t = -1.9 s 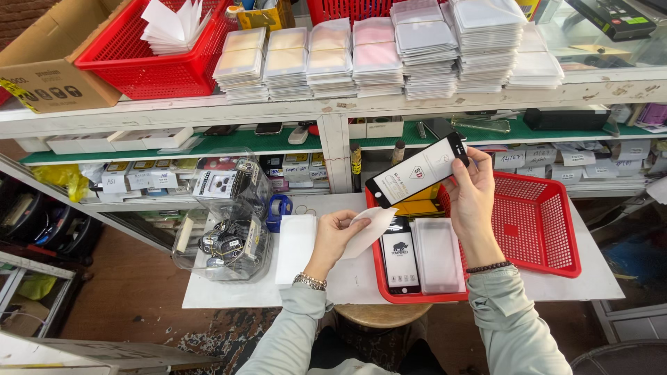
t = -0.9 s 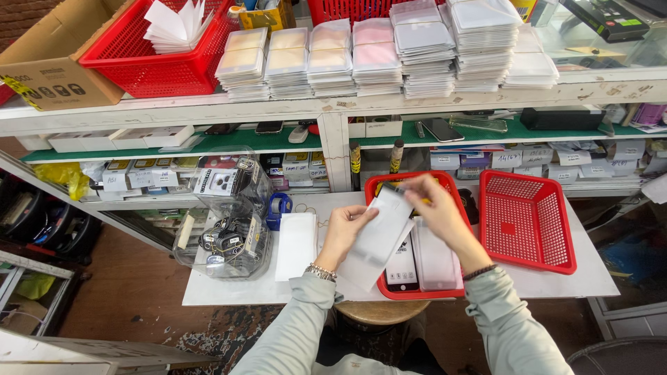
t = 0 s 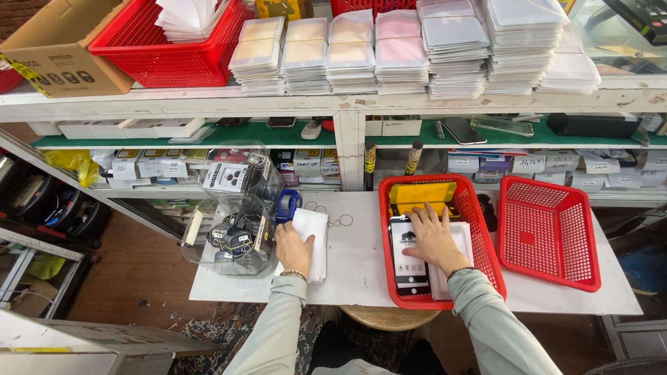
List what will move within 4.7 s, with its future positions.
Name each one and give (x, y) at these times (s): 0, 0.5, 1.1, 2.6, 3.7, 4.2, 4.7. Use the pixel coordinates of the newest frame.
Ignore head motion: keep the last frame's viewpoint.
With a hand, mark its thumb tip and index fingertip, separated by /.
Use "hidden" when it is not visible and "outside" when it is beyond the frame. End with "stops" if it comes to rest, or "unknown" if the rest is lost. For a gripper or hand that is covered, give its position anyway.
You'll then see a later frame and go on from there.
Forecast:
rhino-logo screen protector: (407, 255) (427, 170) (421, 188) (453, 262) (453, 262) (453, 262) hidden
black-rimmed 5D screen protector: hidden (408, 257) (408, 257) (408, 257) (414, 193) (395, 245) (451, 262)
translucent white sleeve: (306, 242) (356, 237) (372, 235) (453, 262) (453, 262) (453, 262) hidden
translucent white sleeve: hidden (299, 242) (299, 242) (309, 238) (366, 242) (395, 245) (451, 262)
left hand: (314, 236)/(291, 222) (356, 215)/(358, 214) (369, 216)/(372, 213) (313, 215)/(303, 214) (371, 220)/(375, 220) (396, 203)/(398, 206) (319, 229)/(283, 214)
right hand: (404, 253)/(408, 211) (463, 162)/(468, 151) (451, 171)/(454, 159) (409, 262)/(401, 212) (440, 177)/(448, 161) (412, 222)/(405, 201) (410, 263)/(411, 213)

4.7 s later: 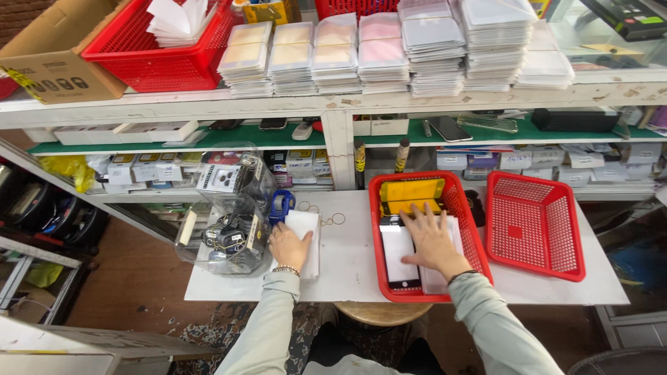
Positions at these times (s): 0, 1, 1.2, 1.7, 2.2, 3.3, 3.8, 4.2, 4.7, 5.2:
black-rimmed 5D screen protector: (399, 253) (427, 169) (422, 174) (384, 234) (442, 254) (440, 258) (440, 258) (440, 258) (440, 258) hidden
black-rimmed 5D screen protector: hidden (400, 255) (400, 255) (400, 255) (400, 255) (393, 207) (427, 168) (416, 185) (407, 230) (443, 255)
translucent white sleeve: (301, 242) (358, 226) (358, 227) (376, 253) (442, 254) (440, 258) (440, 258) (440, 258) (440, 258) hidden
translucent white sleeve: hidden (295, 241) (295, 241) (295, 241) (295, 241) (346, 224) (368, 228) (372, 236) (407, 230) (443, 255)
left hand: (313, 229)/(277, 215) (360, 217)/(362, 217) (360, 218)/(361, 218) (375, 220)/(381, 221) (316, 223)/(284, 212) (337, 207)/(336, 199) (371, 219)/(373, 215) (371, 219)/(377, 218) (376, 202)/(376, 201) (309, 228)/(272, 220)
right hand: (404, 261)/(403, 211) (461, 161)/(470, 154) (456, 166)/(463, 160) (395, 207)/(395, 193) (435, 227)/(431, 204) (422, 186)/(424, 179) (469, 160)/(476, 155) (447, 165)/(455, 154) (424, 213)/(418, 196) (398, 268)/(393, 213)

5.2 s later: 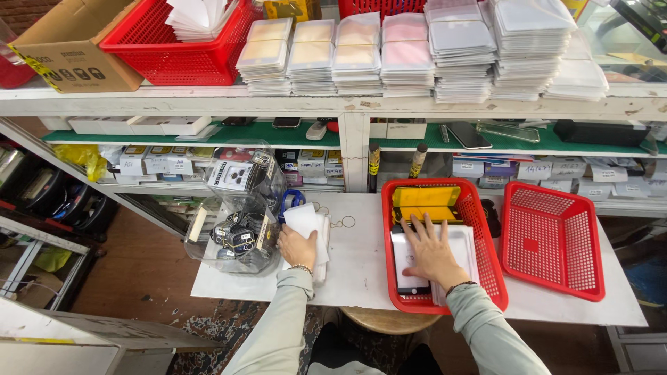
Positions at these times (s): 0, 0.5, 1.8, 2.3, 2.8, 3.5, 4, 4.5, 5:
black-rimmed 5D screen protector: (410, 260) (409, 260) (439, 191) (406, 229) (460, 257) (455, 260) stops
screen protector marked 6: hidden hidden (410, 265) (410, 265) (410, 265) (410, 265) (408, 263) (411, 259) (457, 181)
translucent white sleeve: (304, 234) (316, 233) (381, 239) (393, 246) (460, 256) (455, 260) stops
translucent white sleeve: hidden hidden (305, 245) (305, 245) (305, 245) (305, 245) (311, 240) (359, 227) (394, 250)
left hand: (317, 228)/(280, 219) (308, 216)/(299, 219) (382, 227)/(382, 227) (396, 217)/(398, 219) (326, 222)/(299, 212) (317, 240)/(283, 219) (307, 229)/(298, 216) (349, 201)/(350, 201) (400, 230)/(401, 225)
right hand: (405, 273)/(403, 218) (411, 242)/(420, 224) (470, 186)/(474, 185) (431, 204)/(430, 188) (458, 232)/(462, 211) (406, 251)/(419, 238) (395, 256)/(418, 229) (410, 244)/(417, 232) (471, 187)/(476, 171)

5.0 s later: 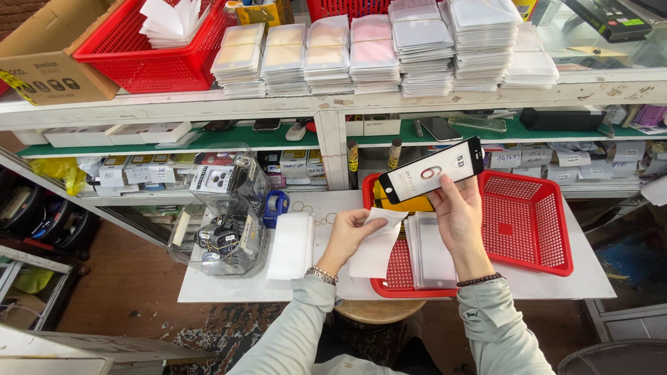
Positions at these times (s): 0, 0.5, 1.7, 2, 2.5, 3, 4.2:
screen protector marked 6: (430, 171) (419, 191) hidden hidden hidden hidden hidden
stack of sleeved screen protectors: hidden hidden (426, 251) (419, 239) (405, 235) (391, 230) (321, 237)
thin rubber band: hidden hidden (320, 221) (320, 221) (320, 221) (320, 221) (333, 220)
left hand: (382, 224)/(384, 219) (387, 218)/(391, 221) (432, 245)/(405, 239) (417, 249)/(410, 227) (410, 247)/(398, 223) (393, 222)/(382, 205) (308, 227)/(325, 228)
right hand: (445, 178)/(450, 162) (431, 192)/(438, 170) (431, 247)/(447, 227) (441, 229)/(443, 209) (435, 240)/(432, 223) (414, 219)/(398, 214) (331, 219)/(333, 221)

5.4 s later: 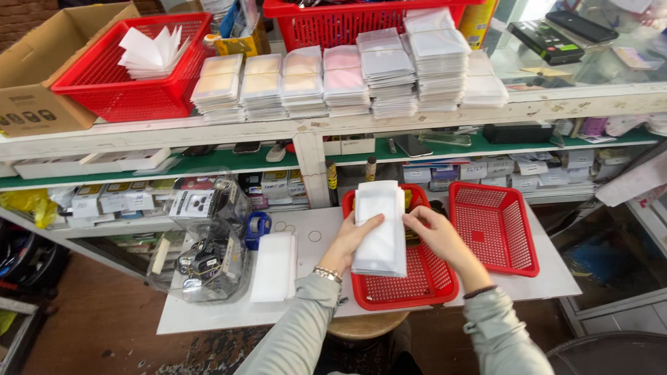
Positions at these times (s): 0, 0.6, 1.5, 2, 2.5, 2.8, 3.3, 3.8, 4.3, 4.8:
stack of sleeved screen protectors: (379, 229) (490, 155) (488, 67) stops
stack of yellow screen protectors: (389, 237) (389, 237) (389, 237) (384, 223) (382, 228) (390, 251) (369, 233) (355, 246) (287, 247) (356, 229)
thin rubber band: (388, 220) (487, 151) (485, 60) (485, 60) (485, 60) (485, 60) (485, 60) hidden hidden hidden
left hand: (381, 219)/(370, 211) (450, 176)/(449, 164) (370, 240)/(366, 232) (367, 231)/(370, 220) (366, 241)/(365, 231) (363, 223)/(369, 220) (372, 237)/(385, 232) (363, 241)/(369, 260) (306, 253)/(310, 244) (378, 263)/(336, 225)
right hand: (410, 213)/(406, 220) (496, 182)/(505, 166) (391, 258)/(391, 272) (394, 238)/(389, 228) (394, 250)/(387, 239) (401, 261)/(404, 252) (382, 242)/(392, 222) (370, 245)/(371, 246) (311, 232)/(315, 230) (369, 228)/(369, 217)

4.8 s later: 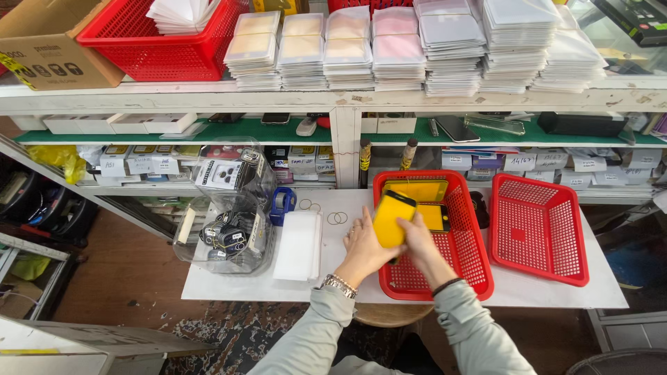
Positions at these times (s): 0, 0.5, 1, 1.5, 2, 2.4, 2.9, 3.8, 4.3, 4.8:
stack of yellow screen protectors: (393, 219) (400, 248) (406, 258) stops
yellow screen protector: hidden hidden (409, 249) (425, 247) (444, 185) (398, 239) (435, 239) stops
yellow screen protector: hidden hidden hidden (398, 255) (398, 255) (398, 255) (398, 255) (425, 168) (440, 168) (400, 208)
translucent white sleeve: (297, 245) (297, 245) (300, 243) (358, 223) (383, 235) (398, 240) (435, 239) stops
translucent white sleeve: hidden hidden hidden (298, 244) (298, 244) (298, 244) (298, 244) (353, 224) (371, 226) (379, 245)
left hand: (402, 250)/(361, 207) (311, 242)/(280, 230) (300, 239)/(279, 222) (353, 201)/(357, 204) (384, 222)/(386, 222) (397, 211)/(401, 213) (312, 233)/(277, 218) (355, 213)/(355, 214) (371, 214)/(372, 213) (381, 216)/(384, 218)
right hand: (396, 213)/(397, 202) (398, 232)/(420, 206) (403, 237)/(434, 221) (424, 223)/(439, 215) (462, 181)/(470, 173) (415, 209)/(412, 193) (429, 223)/(433, 207) (445, 169)/(449, 155) (457, 169)/(462, 156) (410, 199)/(410, 180)

